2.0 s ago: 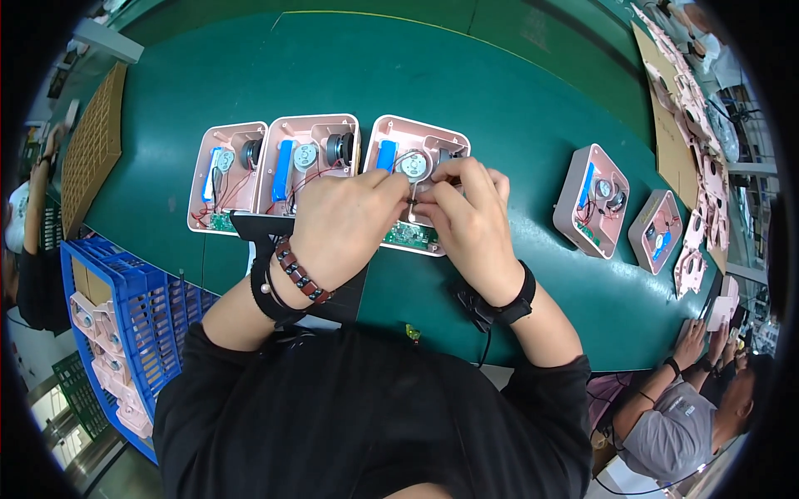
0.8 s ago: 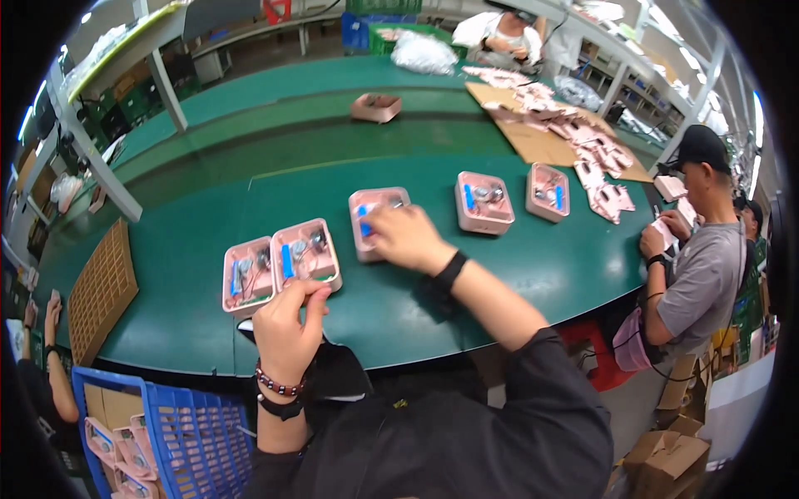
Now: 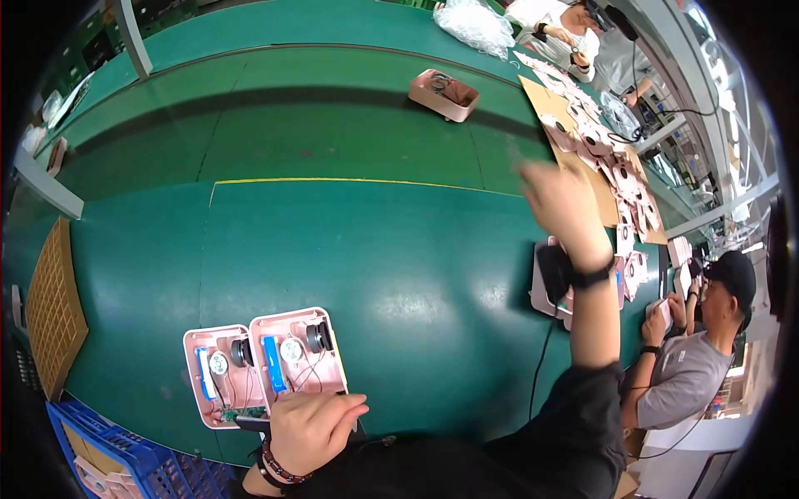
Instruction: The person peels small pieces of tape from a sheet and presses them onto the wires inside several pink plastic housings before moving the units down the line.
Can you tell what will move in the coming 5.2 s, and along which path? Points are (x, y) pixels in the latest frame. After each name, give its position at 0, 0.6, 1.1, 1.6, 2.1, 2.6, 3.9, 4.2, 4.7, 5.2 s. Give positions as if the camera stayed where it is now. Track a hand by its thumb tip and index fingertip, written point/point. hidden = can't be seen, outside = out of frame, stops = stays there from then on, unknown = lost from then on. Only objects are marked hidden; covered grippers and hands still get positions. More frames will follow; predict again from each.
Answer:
pink plastic housing with electronics: (443, 95) (443, 134) (427, 352) (426, 354) (426, 354) (422, 357) (432, 375) stops
black tape sheet: (281, 430) (303, 444) (341, 460) (404, 441) (416, 433) (396, 440) (372, 447) (371, 439) stops
small black tape piece: hidden hidden hidden hidden (439, 387) (464, 271) (442, 349) (419, 340) (437, 335) (440, 392)
left hand: (361, 405)/(354, 400) (366, 419)/(355, 398) (348, 431)/(338, 415) (421, 406)/(415, 394) (415, 397)/(415, 394) (422, 402)/(416, 393) (426, 416)/(418, 404) (426, 406)/(420, 395) (417, 396)/(412, 394) (413, 398)/(411, 395)
right hand: (525, 186)/(522, 173) (465, 149)/(465, 139) (433, 382)/(433, 379) (428, 406)/(435, 389) (442, 387)/(444, 389) (456, 337)/(465, 280) (448, 391)/(450, 358) (432, 399)/(425, 363) (438, 391)/(438, 359) (447, 390)/(447, 368)

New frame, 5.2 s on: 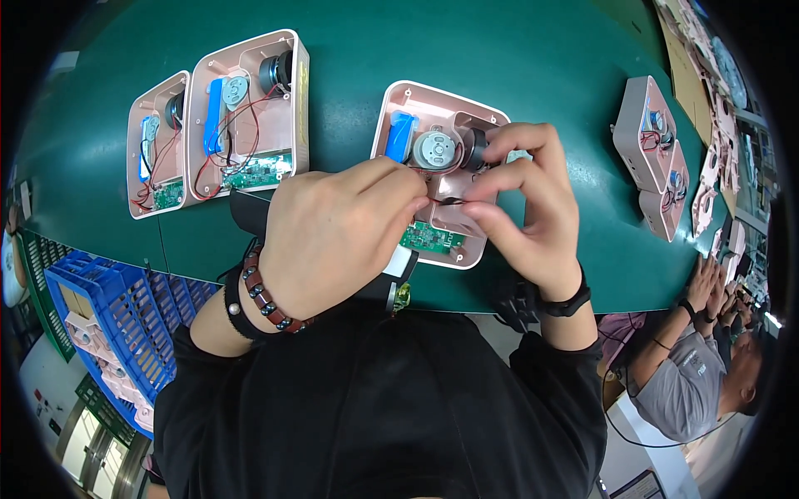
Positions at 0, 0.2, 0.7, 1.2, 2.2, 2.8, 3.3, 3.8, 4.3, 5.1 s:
black tape sheet: (331, 252) (330, 252) (330, 250) (330, 254) (329, 253) (337, 253) (344, 253) (342, 254) (344, 252) (350, 256)
small black tape piece: (449, 201) (530, 176) (539, 74) (532, 68) (441, 192) (444, 203) (447, 213) (448, 208) (447, 202) (452, 202)
left hand: (406, 202)/(403, 194) (407, 203)/(405, 193) (417, 201)/(411, 195) (418, 202)/(407, 199) (414, 204)/(412, 201) (419, 203)/(419, 192) (425, 208)/(423, 197) (430, 216)/(423, 196) (429, 211)/(422, 201) (442, 206)/(424, 199)
right hand: (462, 203)/(470, 162) (526, 179)/(536, 161) (506, 150)/(532, 100) (485, 150)/(527, 85) (445, 202)/(461, 187) (460, 207)/(459, 224) (453, 223)/(457, 225) (457, 207)/(465, 205) (455, 197)/(460, 181) (442, 203)/(450, 196)

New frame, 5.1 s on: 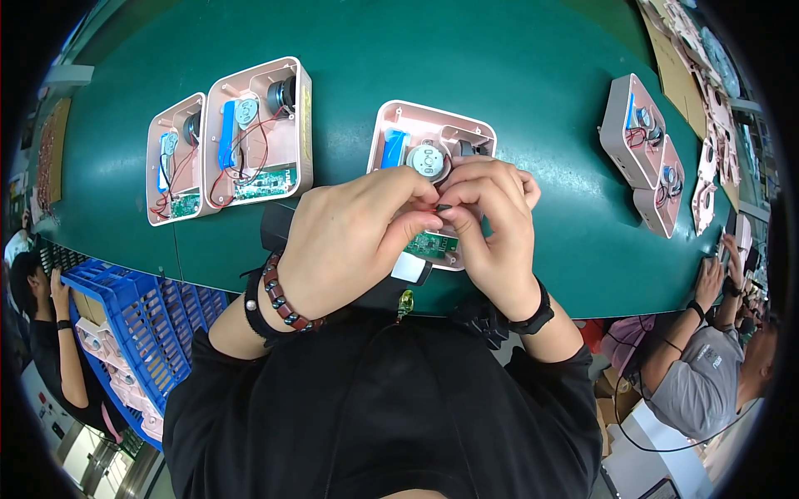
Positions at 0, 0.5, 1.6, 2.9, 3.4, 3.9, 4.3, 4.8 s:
pink plastic housing with electronics: (431, 182) (431, 182) (431, 182) (431, 182) (431, 182) (557, 92) (611, 107) (657, 266)
pink plastic housing with electronics: (178, 160) (178, 160) (178, 160) (178, 160) (178, 160) (178, 160) (189, 155) (218, 135)
pink plastic housing with electronics: (257, 132) (257, 132) (257, 132) (257, 132) (257, 132) (257, 132) (266, 132) (278, 126)
black tape sheet: (350, 259) (348, 260) (342, 260) (345, 260) (334, 272) (204, 256) (220, 264) (193, 248)
small black tape piece: (443, 208) (438, 210) hidden hidden (425, 203) hidden hidden hidden
left hand: (433, 212)/(416, 207) (425, 215)/(415, 205) (410, 218)/(408, 211) (399, 214)/(410, 213) (395, 220)/(392, 206) (143, 190)/(137, 187) (178, 187)/(177, 193) (207, 182)/(203, 167)
right hand: (436, 212)/(442, 204) (438, 210)/(442, 204) (440, 216)/(453, 229) (444, 218)/(443, 216) (455, 208)/(463, 195) (503, 131)/(501, 90) (590, 137)/(601, 116) outside

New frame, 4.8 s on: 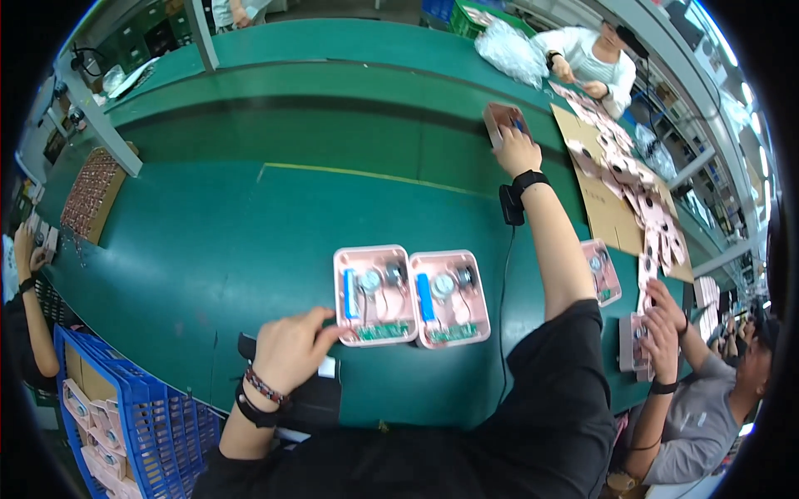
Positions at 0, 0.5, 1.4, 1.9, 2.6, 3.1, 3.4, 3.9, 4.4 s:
pink plastic housing with electronics: (375, 294) (391, 284) (407, 286) stops
pink plastic housing with electronics: (449, 298) (475, 303) stops
pink plastic housing with electronics: (506, 125) (523, 139) (432, 376) (418, 401) stops
black tape sheet: (303, 388) (310, 380) (344, 433) (304, 423) (298, 416) (314, 419) (306, 422) (289, 433) (288, 434)
left hand: (337, 331)/(325, 317) (374, 334)/(367, 295) (394, 370)/(385, 333) (353, 404)/(354, 371) (400, 436)/(384, 415) (402, 439)/(388, 420) (400, 444)/(388, 408) (386, 456)/(373, 426) (383, 453)/(381, 433)
right hand: (491, 154)/(499, 131) (520, 166)/(523, 137) (427, 424)/(423, 404) (422, 439)/(417, 413) (421, 416)/(419, 405) (410, 444)/(410, 426) (414, 448)/(417, 424) (407, 445)/(407, 424) (408, 446)/(404, 420)

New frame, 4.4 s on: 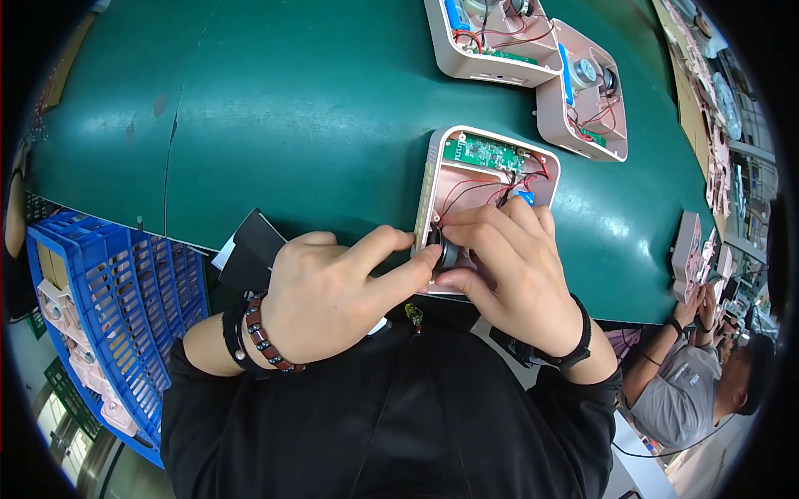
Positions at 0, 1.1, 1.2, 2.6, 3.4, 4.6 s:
pink plastic housing with electronics: (487, 208) (487, 202) (487, 203) (483, 203) (467, 160) (487, 152)
black tape sheet: (262, 258) (261, 254) (261, 254) (263, 262) (340, 273) (478, 275)
left hand: (407, 291)/(410, 256) (409, 285)/(416, 245) (411, 285)/(418, 243) (408, 283)/(418, 244) (477, 132)/(466, 98) (477, 234)/(492, 226)
right hand: (445, 283)/(452, 239) (447, 260)/(457, 230) (447, 260)/(458, 229) (448, 259)/(456, 233) (420, 219)/(440, 168) (500, 233)/(512, 238)

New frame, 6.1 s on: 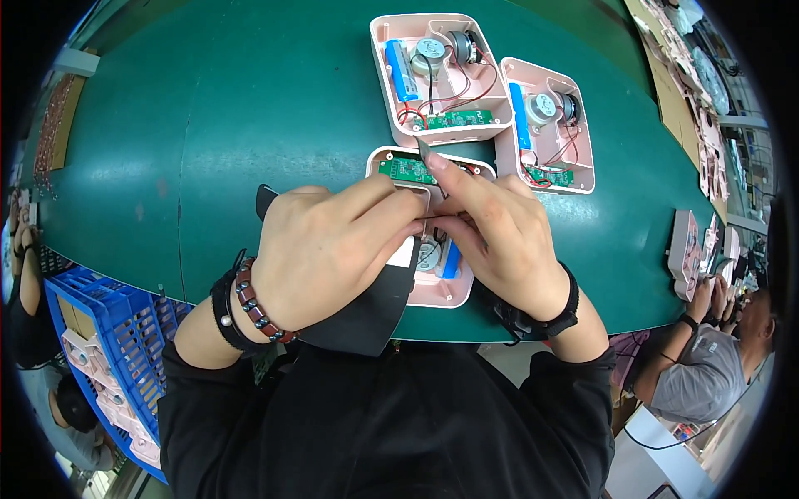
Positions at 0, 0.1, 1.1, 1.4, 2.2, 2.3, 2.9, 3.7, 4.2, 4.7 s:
black tape sheet: (356, 297) (356, 297) (361, 295) (362, 294) (360, 302) (361, 301) (362, 301) (368, 301) (372, 307) (375, 306)
small black tape piece: (423, 150) (424, 150) (431, 213) (431, 210) (435, 214) (436, 216) (435, 221) (431, 221) (432, 212) hidden
right hand: (443, 223)/(423, 162) (446, 220)/(429, 159) (441, 217)/(447, 206) (441, 211)/(451, 194) (446, 234)/(445, 231) (442, 239)/(439, 233) (443, 219)/(447, 210) (437, 225)/(437, 209) (442, 212)/(445, 205) (449, 217)/(448, 220)

